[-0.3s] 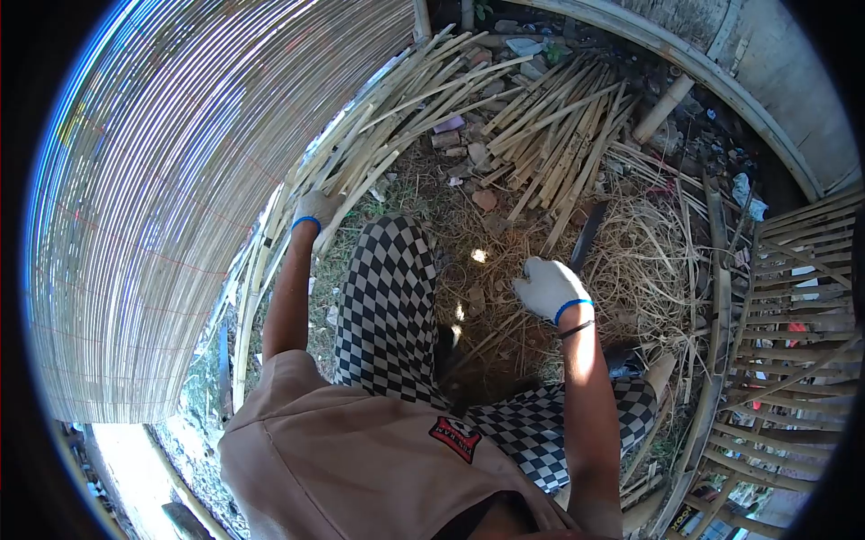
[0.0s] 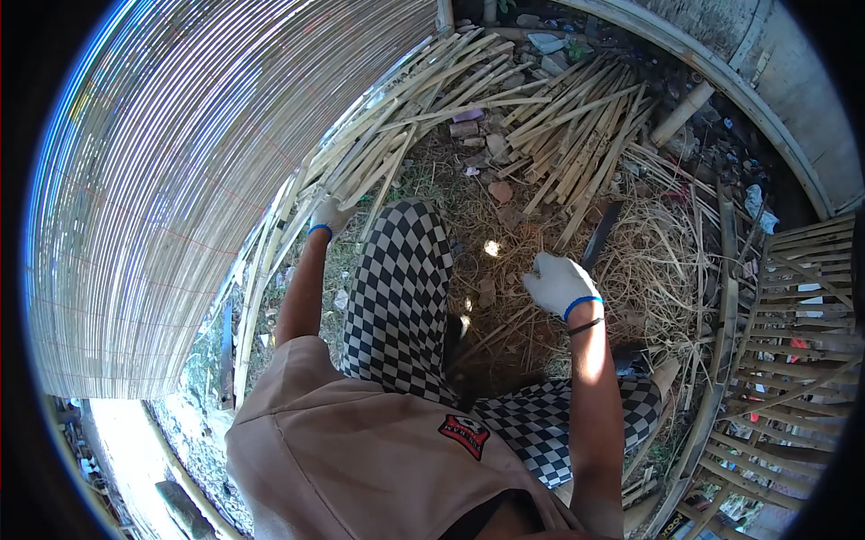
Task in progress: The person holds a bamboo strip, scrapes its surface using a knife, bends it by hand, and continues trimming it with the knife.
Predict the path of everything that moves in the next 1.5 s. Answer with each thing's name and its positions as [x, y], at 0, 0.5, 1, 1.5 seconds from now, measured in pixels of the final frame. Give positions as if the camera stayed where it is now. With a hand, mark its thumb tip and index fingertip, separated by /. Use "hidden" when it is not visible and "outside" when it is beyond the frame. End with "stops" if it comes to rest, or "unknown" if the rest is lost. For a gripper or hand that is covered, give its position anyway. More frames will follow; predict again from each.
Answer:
thin curved bamboo strip: [403, 126] [454, 105] stops
long bamboo strip with dark band: hidden hidden [295, 197] [341, 115]
left hand: [356, 210]/[339, 200] [320, 216]/[305, 210] [317, 221]/[307, 219] [300, 211]/[288, 218]

